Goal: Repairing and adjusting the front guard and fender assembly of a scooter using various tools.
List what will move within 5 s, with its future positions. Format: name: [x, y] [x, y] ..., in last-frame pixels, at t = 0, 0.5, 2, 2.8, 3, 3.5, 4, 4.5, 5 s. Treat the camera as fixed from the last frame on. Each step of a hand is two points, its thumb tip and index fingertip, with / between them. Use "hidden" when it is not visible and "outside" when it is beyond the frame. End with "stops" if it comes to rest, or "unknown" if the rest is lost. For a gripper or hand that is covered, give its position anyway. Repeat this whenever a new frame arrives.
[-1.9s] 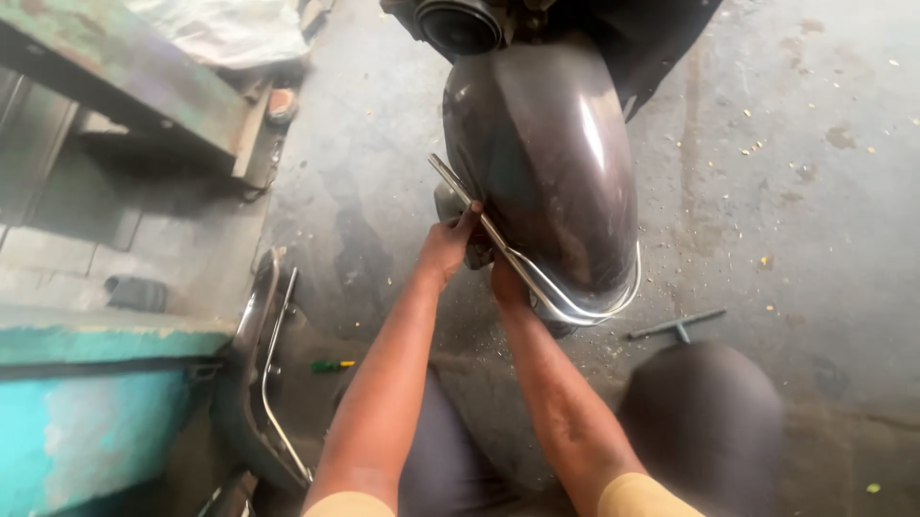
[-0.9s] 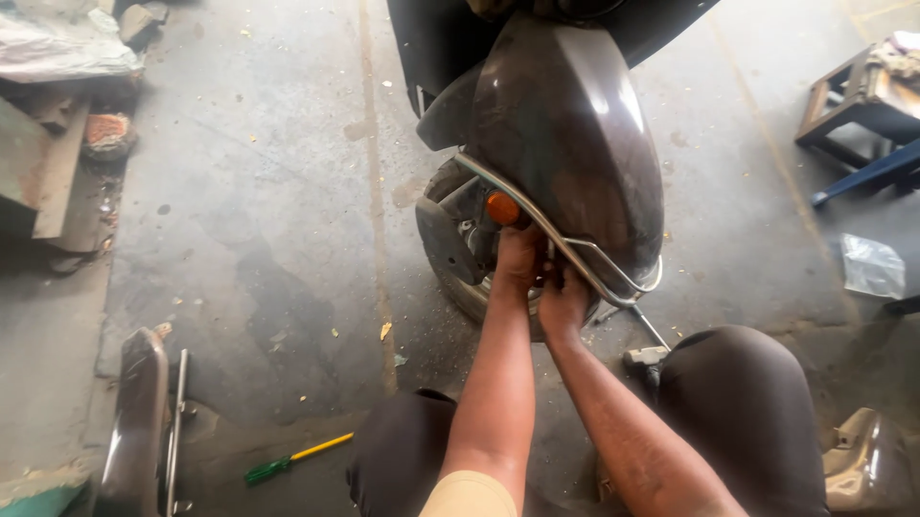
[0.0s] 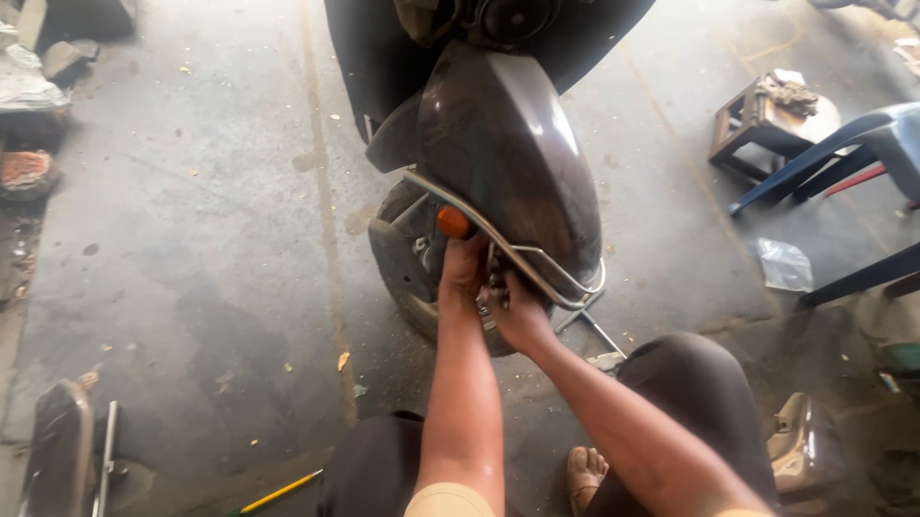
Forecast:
chrome tubular fender guard: [509, 250] [486, 236] [477, 222] [479, 230] [478, 234] stops
small steel wrench: [494, 284] [596, 270] [594, 257] [581, 254] [571, 254] [537, 251] stops
left hand: [485, 228]/[485, 215] [473, 223]/[467, 201] [462, 206]/[461, 190] [461, 214]/[466, 203] [460, 221]/[470, 208] [468, 228]/[472, 215] [460, 226]/[463, 219] stops
right hand: [491, 291]/[500, 274] [566, 271]/[561, 260] [570, 251]/[567, 238] [559, 248]/[558, 236] [548, 249]/[547, 236] [524, 255]/[523, 237] stops

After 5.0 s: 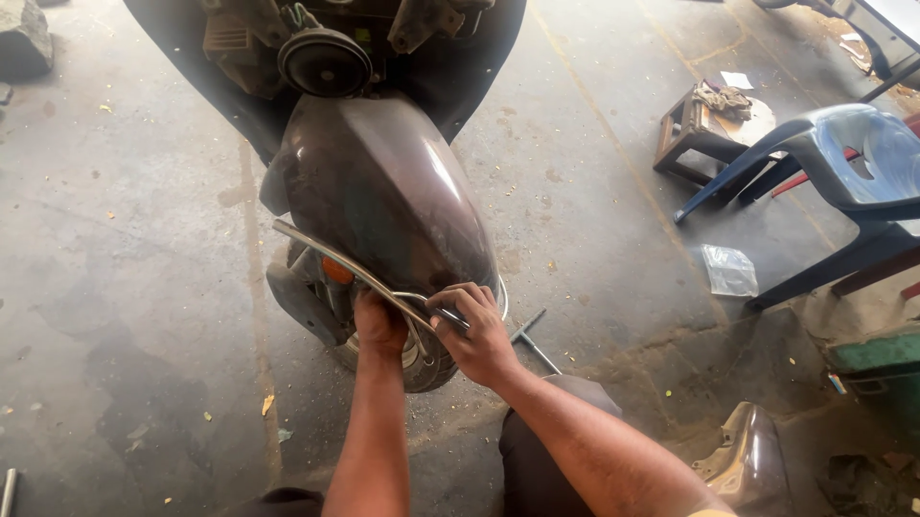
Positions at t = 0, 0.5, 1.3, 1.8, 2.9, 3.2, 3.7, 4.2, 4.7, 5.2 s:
chrome tubular fender guard: [392, 296] [391, 297] [389, 296] [394, 302] [407, 289] [401, 291] [398, 291] [405, 291] [415, 276] [415, 276]
small steel wrench: [453, 317] [455, 320] hidden hidden hidden [476, 310] hidden hidden hidden hidden
left hand: [385, 280]/[384, 267] [379, 280]/[377, 262] [386, 282]/[388, 268] [379, 286]/[378, 275] [389, 274]/[388, 260] [390, 274]/[389, 263] [383, 268]/[381, 261] [394, 276]/[389, 262] [382, 303]/[358, 286] [381, 275]/[350, 267]
right hand: [438, 321]/[435, 303] [441, 319]/[437, 305] [441, 315]/[435, 306] [444, 314]/[441, 308] [452, 305]/[447, 296] [452, 309]/[447, 297] [449, 308]/[444, 296] [452, 305]/[447, 297] [390, 314]/[382, 310] [396, 275]/[393, 269]

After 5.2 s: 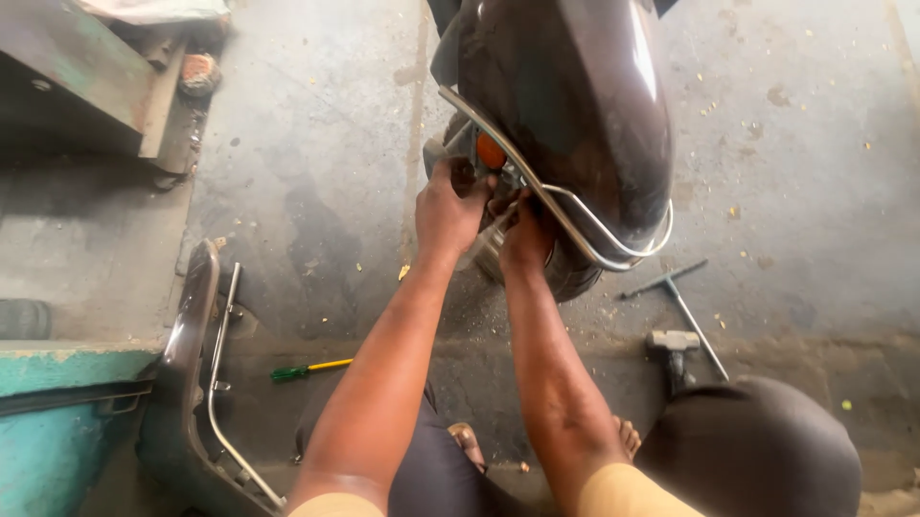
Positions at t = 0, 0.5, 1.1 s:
left hand: [490, 183]/[464, 169] [521, 143]/[509, 138] [513, 142]/[499, 129]
right hand: [516, 190]/[515, 183] [512, 170]/[516, 161] [511, 171]/[504, 167]

